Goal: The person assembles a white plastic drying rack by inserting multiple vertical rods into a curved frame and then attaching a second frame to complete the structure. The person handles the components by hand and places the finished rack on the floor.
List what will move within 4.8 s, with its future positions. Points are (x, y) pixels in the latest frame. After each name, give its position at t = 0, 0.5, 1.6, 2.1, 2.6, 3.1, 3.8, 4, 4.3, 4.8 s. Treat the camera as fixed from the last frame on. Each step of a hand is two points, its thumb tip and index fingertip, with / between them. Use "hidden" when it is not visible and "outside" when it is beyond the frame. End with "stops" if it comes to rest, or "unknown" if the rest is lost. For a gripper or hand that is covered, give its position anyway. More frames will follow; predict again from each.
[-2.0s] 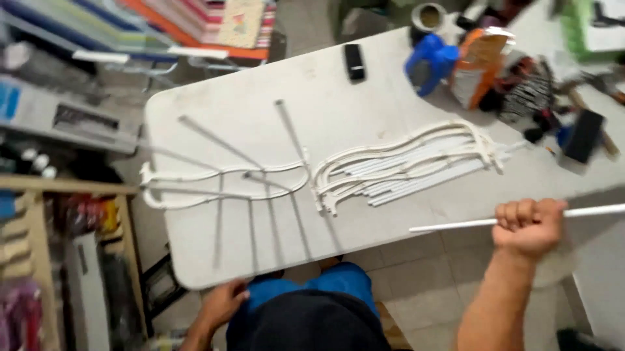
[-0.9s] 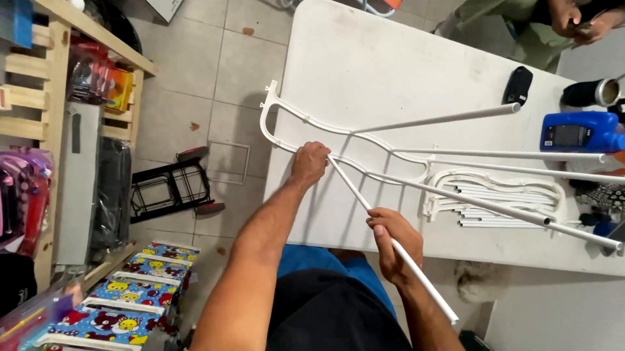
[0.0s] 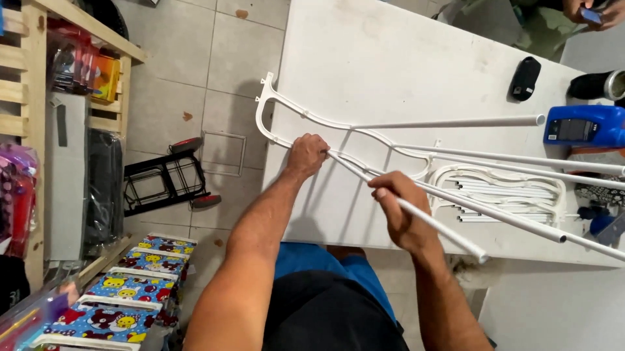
white wavy plastic frame with upright rods: (345, 145) (346, 146) (343, 135) (357, 139) (357, 139) (357, 139) (357, 139) (357, 139) (351, 137) (347, 137)
white rod: (405, 204) (404, 201) (377, 156) stops
white rod: hidden hidden hidden (519, 220) (507, 237) (539, 282) (517, 285) (397, 249) (364, 190) (356, 162)
left hand: (324, 153)/(326, 153) (326, 153)/(325, 154) (318, 154)/(314, 139) unknown
right hand: (381, 188)/(372, 184) (419, 200)/(403, 210) (408, 258)/(408, 239) (486, 234)/(500, 223) (498, 238)/(506, 247) (510, 268)/(512, 267) (539, 316)/(498, 310) (412, 284)/(386, 249) (353, 193)/(349, 185) (342, 148)/(347, 136)

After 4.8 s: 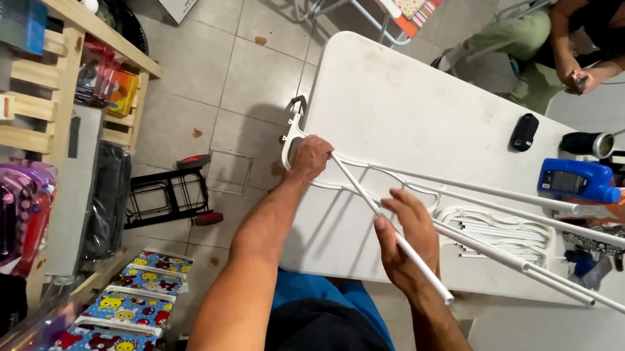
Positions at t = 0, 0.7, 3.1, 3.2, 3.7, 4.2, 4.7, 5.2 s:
white wavy plastic frame with upright rods: (359, 177) (359, 178) (374, 163) (374, 163) (374, 163) (367, 162) stops
white rod: (391, 227) (413, 175) (407, 142) stops
white rod: hidden hidden (521, 322) (557, 320) (522, 288) (399, 267) (375, 256) (377, 231)
left hand: (329, 153)/(332, 152) (335, 149)/(328, 153) (328, 288)/(320, 274) (358, 289)/(351, 274) (394, 270)/(390, 268) (302, 178)/(303, 158) (301, 170)/(302, 165) (303, 168)/(301, 170)
right hand: (382, 217)/(383, 202) (403, 163)/(411, 186) (500, 308)/(496, 312) (533, 313)/(521, 321) (572, 346)/(539, 342) (392, 268)/(377, 267) (365, 254)/(354, 256) (358, 218)/(348, 229)

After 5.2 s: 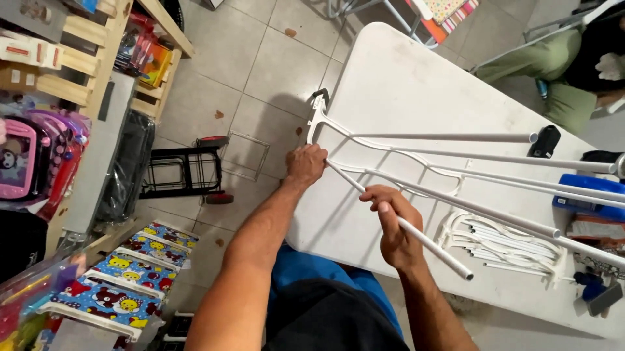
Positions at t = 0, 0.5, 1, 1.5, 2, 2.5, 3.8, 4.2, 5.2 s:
white wavy plastic frame with upright rods: (383, 163) (386, 165) (385, 161) (385, 154) (397, 158) stops
white rod: (398, 218) (393, 205) (377, 188) (380, 171) stops
white wavy plastic frame: (506, 243) (506, 243) (506, 243) (506, 243) (506, 243) (508, 240) outside outside (451, 309)
left hand: (324, 161)/(321, 163) (326, 163)/(322, 162) (323, 163)/(321, 160) (331, 165)/(326, 158) (298, 269)/(290, 258) (306, 297)/(297, 291) outside (514, 211)/(515, 140) (332, 269)/(332, 276)
right hand: (383, 200)/(371, 211) (408, 204)/(388, 216) (363, 189)/(382, 205) (391, 276)/(391, 257) (487, 258)/(488, 251) (499, 245)/(490, 244) outside outside (533, 320)/(527, 310)

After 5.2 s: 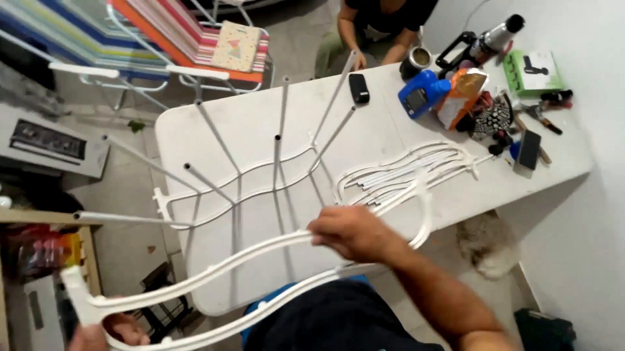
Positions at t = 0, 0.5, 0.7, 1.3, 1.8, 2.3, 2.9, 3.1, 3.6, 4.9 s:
white rod: (135, 219) (135, 219) (135, 219) (135, 219) (135, 219) (135, 219) (135, 219) (135, 219) (135, 219) (139, 207)
white wavy plastic frame: (269, 273) (256, 283) (254, 281) (258, 266) (254, 272) (263, 272) stops
white wavy plastic frame with pegs: (405, 174) (405, 174) (405, 174) (406, 168) (415, 172) (414, 195) (370, 194) (259, 158) (209, 112) (248, 98)
left hand: (101, 315)/(135, 319) (182, 327)/(177, 325) (175, 324)/(173, 322) (201, 305)/(186, 303) (205, 300)/(198, 298) (318, 245)/(299, 204) (104, 230)/(139, 235) outside/(14, 207) outside (13, 222)/(76, 184)
right hand: (313, 235)/(312, 229) (276, 260)/(275, 256) (316, 214)/(316, 205) (352, 205)/(348, 199) (365, 198)/(361, 197) (375, 211)/(361, 208) (527, 161)/(583, 143) (464, 103)/(467, 70) (396, 67)/(384, 46) (325, 64)/(321, 48)

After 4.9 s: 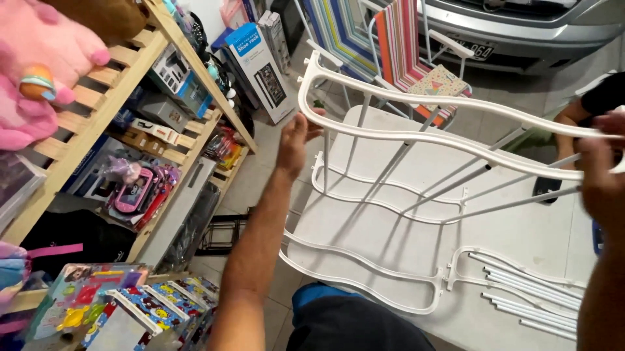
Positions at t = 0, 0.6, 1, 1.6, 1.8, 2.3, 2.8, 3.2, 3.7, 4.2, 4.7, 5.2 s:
white wavy plastic frame with pegs: (459, 129) (460, 120) (459, 121) (459, 120) (464, 121) (454, 124) (454, 122) (456, 126) (463, 123) (455, 123) (451, 120) (440, 125)
left hand: (296, 115)/(325, 116) (319, 122)/(345, 126) (316, 120)/(345, 127) (327, 118)/(335, 131) (301, 124)/(329, 105) (367, 74)/(391, 93) (377, 89)/(397, 92) (370, 179)/(376, 174) (414, 147)/(420, 150) (416, 130)/(413, 151) (400, 115)/(418, 107) (441, 107)/(451, 121)
right hand: (594, 133)/(600, 119) (439, 146)/(434, 130) (439, 146)/(437, 129) (434, 145)/(436, 133) (436, 146)/(438, 133) (434, 144)/(425, 129) (436, 141)/(424, 123) (438, 146)/(425, 125) (439, 142)/(423, 125) (437, 142)/(423, 126) (435, 134)/(432, 121) (461, 101)/(458, 98)

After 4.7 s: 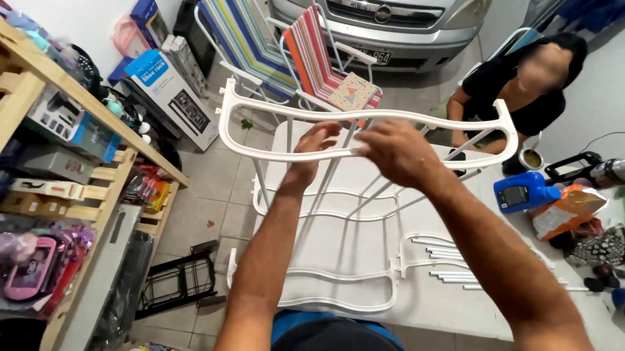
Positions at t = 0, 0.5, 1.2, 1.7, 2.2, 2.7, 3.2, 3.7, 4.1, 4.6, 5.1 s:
white wavy plastic frame with pegs: (367, 135) (360, 137) (352, 138) (354, 137) (355, 141) (355, 137) (356, 140) (357, 139) (350, 140) (347, 143) (337, 139)
left hand: (323, 133)/(338, 123) (357, 121)/(368, 131) (370, 113)/(364, 131) (356, 116)/(366, 116) (398, 183)/(409, 183) (396, 179)/(403, 187) (403, 167)/(400, 188) (423, 145)/(432, 138) (428, 139)/(424, 153) (429, 136)/(429, 138) (380, 145)/(388, 142)
right hand: (357, 149)/(351, 138) (373, 114)/(369, 111) (374, 113)/(374, 111) (398, 129)/(398, 116) (409, 180)/(409, 168) (408, 173)/(405, 164) (418, 190)/(421, 163) (445, 131)/(436, 123) (438, 128)/(431, 127) (467, 135)/(476, 122) (446, 194)/(445, 178)

